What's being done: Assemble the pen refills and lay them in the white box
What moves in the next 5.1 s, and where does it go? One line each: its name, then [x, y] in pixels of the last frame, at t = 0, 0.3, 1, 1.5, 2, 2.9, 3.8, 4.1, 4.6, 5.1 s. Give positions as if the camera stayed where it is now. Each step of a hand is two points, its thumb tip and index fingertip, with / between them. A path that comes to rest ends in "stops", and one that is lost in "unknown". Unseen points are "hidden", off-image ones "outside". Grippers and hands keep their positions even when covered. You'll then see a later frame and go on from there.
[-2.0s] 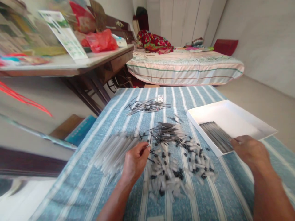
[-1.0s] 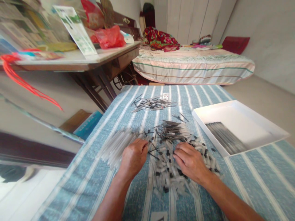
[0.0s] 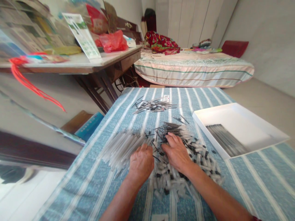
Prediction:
translucent pen barrel: hidden hidden [161, 148] [162, 148] [166, 153] [168, 153] [170, 156] [170, 156] [171, 159] [171, 159]
thin pen refill: hidden [161, 152] [185, 141] [183, 142] [174, 148] hidden hidden hidden hidden hidden
left hand: [148, 156]/[151, 156] [151, 154]/[152, 155] [157, 152]/[159, 154] [158, 153]/[159, 156] [165, 160]/[166, 162] [167, 156]/[167, 156] [170, 161]/[170, 163] [170, 162]/[169, 163] [171, 165]/[170, 165] [170, 165]/[168, 165]
right hand: [167, 149]/[163, 149] [169, 151]/[167, 152] [192, 142]/[190, 145] [193, 143]/[191, 145] [179, 151]/[174, 150] [177, 155]/[176, 157] [178, 154]/[176, 153] [176, 155]/[175, 155] [176, 157]/[177, 161] [174, 155]/[178, 162]

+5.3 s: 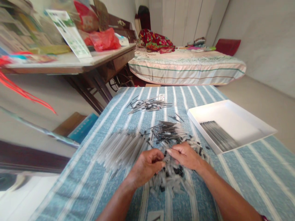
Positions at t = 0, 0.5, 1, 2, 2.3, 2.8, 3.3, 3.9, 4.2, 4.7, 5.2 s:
translucent pen barrel: [166, 157] [167, 157] [170, 154] [168, 160] [168, 153] [166, 143] [148, 139] [143, 141] [142, 142] [137, 142] [133, 141]
left hand: [166, 164]/[163, 164] [165, 164]/[163, 163] [167, 162]/[165, 162] [166, 167]/[165, 168] [165, 161]/[167, 164] [163, 150]/[162, 152] [149, 139]/[147, 144] [148, 141]/[147, 140] [145, 140]/[144, 140] [142, 140]/[140, 140] [138, 139]/[137, 140]
right hand: [168, 151]/[179, 162] [168, 154]/[176, 159] [172, 147]/[181, 157] [171, 154]/[175, 160] [170, 150]/[177, 156] [179, 137]/[182, 147] [175, 145]/[173, 148] [173, 148]/[172, 151] [171, 148]/[171, 151] [168, 150]/[168, 154] [168, 147]/[168, 149]

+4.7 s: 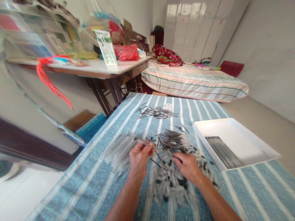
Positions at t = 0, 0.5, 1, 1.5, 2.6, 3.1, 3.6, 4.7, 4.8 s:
translucent pen barrel: [148, 145] [145, 144] [144, 144] [145, 145] [156, 150] [157, 152] [158, 152] [173, 146] [198, 143]
left hand: [153, 144]/[150, 144] [150, 143]/[148, 143] [150, 143]/[148, 143] [151, 143]/[148, 144] [156, 146]/[154, 146] [159, 148]/[157, 148] [159, 148]/[158, 152] [169, 152]/[167, 153] [169, 152]/[167, 151]
right hand: [174, 158]/[173, 162] [174, 156]/[173, 157] [177, 152]/[175, 153] [167, 160]/[168, 161] [170, 162]/[172, 162] [170, 162]/[172, 164] [170, 161]/[170, 163] [187, 154]/[186, 158] [206, 149]/[204, 151]

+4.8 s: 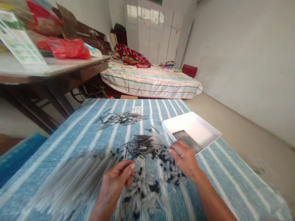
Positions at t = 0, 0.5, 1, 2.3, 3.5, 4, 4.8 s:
translucent pen barrel: [166, 145] [193, 141] [191, 141] [192, 142] hidden hidden hidden
translucent pen barrel: hidden hidden hidden hidden [108, 167] [129, 169] [136, 173]
left hand: [134, 166]/[134, 165] [139, 167]/[139, 168] [140, 168]/[140, 170] [129, 169]/[132, 168] [115, 177]/[117, 177] [130, 174]/[130, 176] [136, 176]/[136, 180]
right hand: [172, 149]/[171, 151] [199, 141]/[200, 145] [197, 142]/[199, 147] [196, 142]/[197, 143] [151, 158]/[150, 160] [151, 161]/[147, 162] [152, 158]/[150, 158]

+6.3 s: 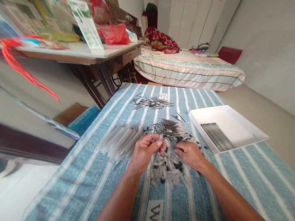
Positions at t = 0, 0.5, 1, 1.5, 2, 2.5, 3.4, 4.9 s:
translucent pen barrel: [161, 139] [161, 140] [164, 141] [170, 147] [170, 149] [171, 150] [172, 153] [173, 147]
left hand: [162, 142]/[163, 141] [162, 143]/[163, 142] [165, 145]/[165, 144] [171, 152]/[171, 152] [172, 154]/[172, 154] [172, 156]/[173, 157] [173, 159]/[172, 158] [171, 153]/[174, 153]
right hand: [177, 150]/[176, 153] [171, 148]/[169, 149] [167, 147]/[167, 149] [176, 146]/[176, 144] [177, 148]/[173, 146] [177, 150]/[173, 151] [175, 150]/[180, 157] [174, 143]/[180, 154]

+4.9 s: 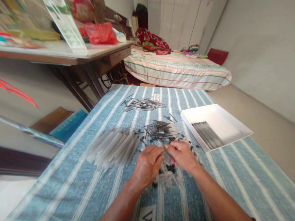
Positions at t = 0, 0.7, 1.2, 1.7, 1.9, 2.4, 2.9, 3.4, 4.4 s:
translucent pen barrel: [165, 150] [165, 151] [151, 142] [144, 139] [144, 139] [144, 139] [139, 136] [141, 143] [147, 146]
left hand: [162, 156]/[165, 156] [161, 157]/[161, 160] [153, 147]/[151, 150] [149, 144]/[149, 146] [150, 144]/[149, 146] [149, 144]/[149, 146] [145, 141]/[145, 144] [141, 139]/[141, 141] [149, 142]/[147, 146]
right hand: [165, 146]/[172, 157] [168, 145]/[175, 155] [167, 139]/[169, 145] [163, 135]/[162, 135] [162, 136]/[163, 135] [162, 135]/[163, 135] [162, 135]/[162, 135] [161, 157]/[161, 160] [162, 156]/[159, 156]

